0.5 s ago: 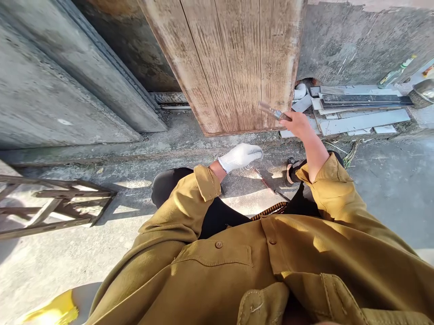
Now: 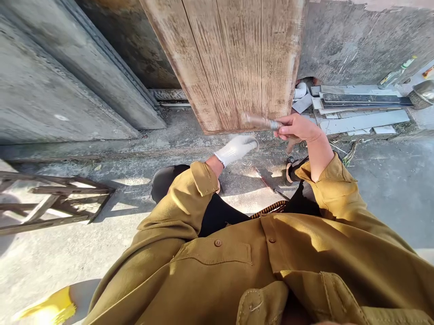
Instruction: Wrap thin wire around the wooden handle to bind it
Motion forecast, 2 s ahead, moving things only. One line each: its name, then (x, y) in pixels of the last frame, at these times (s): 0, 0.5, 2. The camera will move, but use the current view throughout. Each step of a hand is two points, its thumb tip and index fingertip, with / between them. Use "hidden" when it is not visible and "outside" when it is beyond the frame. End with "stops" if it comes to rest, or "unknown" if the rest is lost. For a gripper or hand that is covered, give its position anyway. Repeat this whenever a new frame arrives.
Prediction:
wire-wrapped wooden handle: (273, 125) (274, 162) (274, 105)
left hand: (256, 144)/(256, 150) (260, 152)/(257, 156) (253, 139)/(256, 143)
right hand: (275, 136)/(273, 136) (283, 162)/(281, 162) (270, 106)/(270, 111)

